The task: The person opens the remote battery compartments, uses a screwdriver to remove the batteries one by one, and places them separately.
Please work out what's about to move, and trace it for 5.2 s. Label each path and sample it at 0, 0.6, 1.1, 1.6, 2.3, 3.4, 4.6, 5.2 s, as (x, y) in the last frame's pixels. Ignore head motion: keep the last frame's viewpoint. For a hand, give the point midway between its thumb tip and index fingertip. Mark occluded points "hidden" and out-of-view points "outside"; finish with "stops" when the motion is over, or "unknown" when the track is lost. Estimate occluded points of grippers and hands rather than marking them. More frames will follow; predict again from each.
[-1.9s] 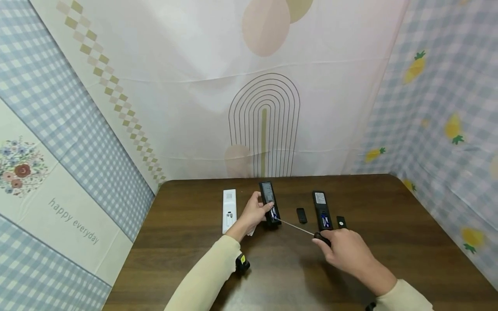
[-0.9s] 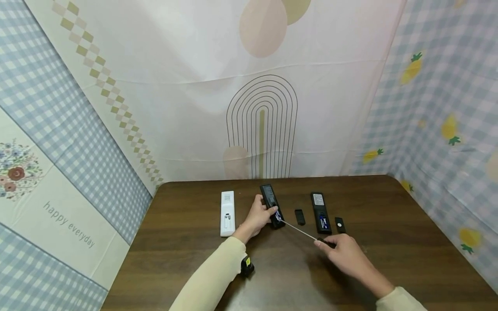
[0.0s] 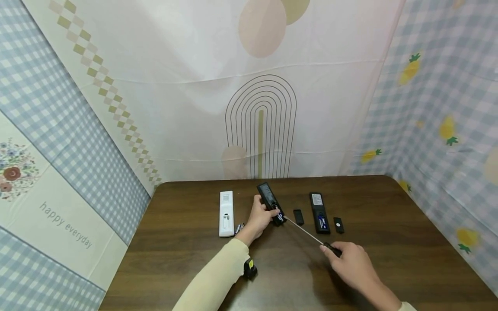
black-handled screwdriver: (315, 238) (316, 247) (315, 247) (316, 249) (319, 250) (313, 240) (306, 229) (307, 233)
blue and silver battery: (281, 216) (282, 218) (284, 219) (286, 222) (303, 220) stops
right hand: (324, 250) (325, 258) (325, 261) (325, 261) (328, 262) (322, 249) (319, 243) (318, 245)

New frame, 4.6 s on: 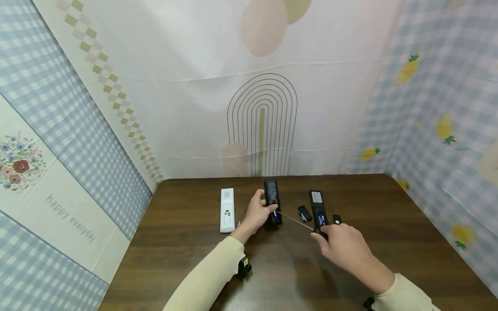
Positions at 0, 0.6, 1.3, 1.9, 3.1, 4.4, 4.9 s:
black-handled screwdriver: (306, 225) (307, 229) (309, 234) (315, 234) (319, 236) (313, 204) (316, 208)
black remote with dark label: (273, 201) (270, 198) (274, 199) (276, 197) (275, 194) (277, 215) (279, 204)
blue and silver battery: (275, 214) (273, 212) (274, 216) (280, 213) (288, 200) (279, 180) (279, 180)
left hand: (276, 200) (273, 197) (276, 200) (277, 196) (273, 192) (273, 219) (276, 188)
right hand: (318, 239) (317, 240) (318, 245) (321, 243) (328, 246) (323, 217) (324, 219)

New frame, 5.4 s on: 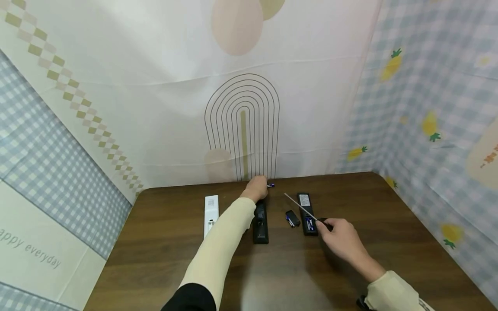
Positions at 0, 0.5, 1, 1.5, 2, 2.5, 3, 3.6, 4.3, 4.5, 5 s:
black-handled screwdriver: (310, 214) (310, 215) (314, 215) (319, 216) (316, 221) (330, 228) (343, 232) (349, 236) (350, 237) (355, 238) (353, 235)
blue and silver battery: (270, 185) (271, 185) (277, 193) (277, 219) (276, 220) (275, 220) (274, 225) (274, 225) (274, 225) hidden hidden
left hand: (266, 187) (268, 188) (272, 200) (276, 227) (278, 227) (273, 226) (232, 241) (237, 245) (274, 243) (297, 231) (305, 212)
right hand: (319, 227) (319, 225) (323, 225) (326, 227) (325, 231) (334, 236) (349, 240) (359, 246) (362, 249) (365, 249) (362, 244)

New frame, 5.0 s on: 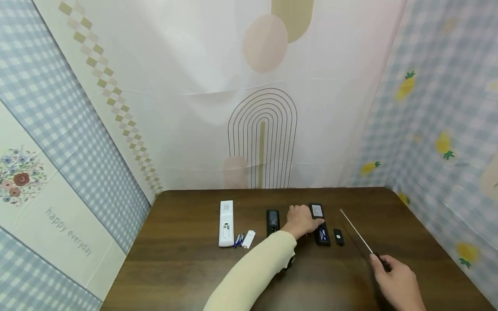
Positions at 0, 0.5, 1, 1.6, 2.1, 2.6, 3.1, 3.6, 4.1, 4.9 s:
black-handled screwdriver: (366, 245) (368, 240) (365, 243) (362, 247) (360, 240) (347, 236) (335, 242) (322, 247) (309, 248) (307, 241)
black remote with white label: (320, 225) (320, 224) (320, 224) (317, 224) (313, 222) (300, 210) (292, 216) (273, 209) stops
blue and silver battery: (324, 235) (323, 235) (324, 234) (319, 234) (308, 231) (301, 223) (295, 228) (278, 223) (276, 227) (277, 269)
blue and silver battery: (321, 236) (320, 236) (321, 235) (316, 235) (305, 231) (297, 223) (292, 228) (276, 224) stops
left hand: (317, 221) (322, 224) (319, 219) (316, 218) (314, 217) (299, 203) (291, 206) (275, 203) (274, 206) (270, 204)
right hand: (375, 255) (375, 251) (372, 255) (367, 258) (363, 251) (353, 247) (342, 252) (330, 255) (321, 260) (313, 248)

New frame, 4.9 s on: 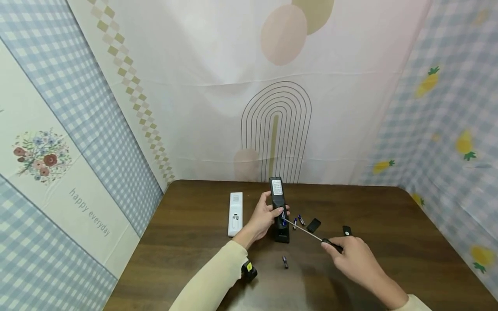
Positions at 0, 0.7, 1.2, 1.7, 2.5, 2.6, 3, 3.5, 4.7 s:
black-handled screwdriver: (316, 237) (318, 237) (320, 237) (318, 238) (326, 237) (330, 236) (344, 234) (361, 241) (367, 247)
black remote with white label: (279, 203) (273, 201) (273, 202) (273, 203) (295, 204) (295, 203) (303, 200) (317, 202) (326, 205)
blue and silver battery: (285, 262) outside stops
blue and silver battery: (282, 218) (279, 216) (278, 217) (279, 217) (296, 222) (297, 221) (306, 217) (318, 220) (326, 223)
left hand: (280, 199) (276, 198) (274, 199) (275, 200) (297, 201) (299, 200) (306, 198) (320, 200) (327, 202)
right hand: (322, 243) (325, 243) (329, 243) (327, 244) (339, 251) (342, 251) (351, 246) (369, 251) (373, 254)

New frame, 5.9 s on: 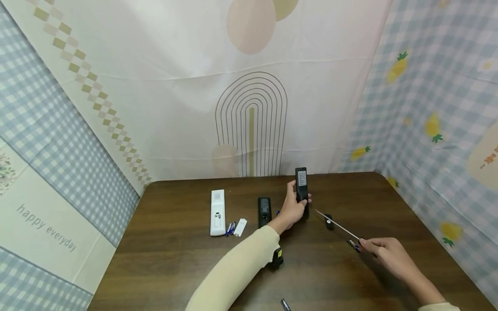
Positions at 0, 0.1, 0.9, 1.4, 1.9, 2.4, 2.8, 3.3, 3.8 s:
black-handled screwdriver: (352, 235) (352, 234) (356, 230) (357, 231) (359, 229) (360, 229) (356, 227) (354, 224) (354, 224)
black remote with white label: (302, 193) (300, 192) (281, 215) (309, 217) stops
left hand: (304, 189) (301, 189) (283, 214) (310, 218) (315, 224) (314, 219) (313, 222) (299, 271) (298, 301)
right hand: (360, 242) (360, 242) (363, 238) (364, 238) (366, 238) (367, 237) (364, 236) (360, 232) (361, 233)

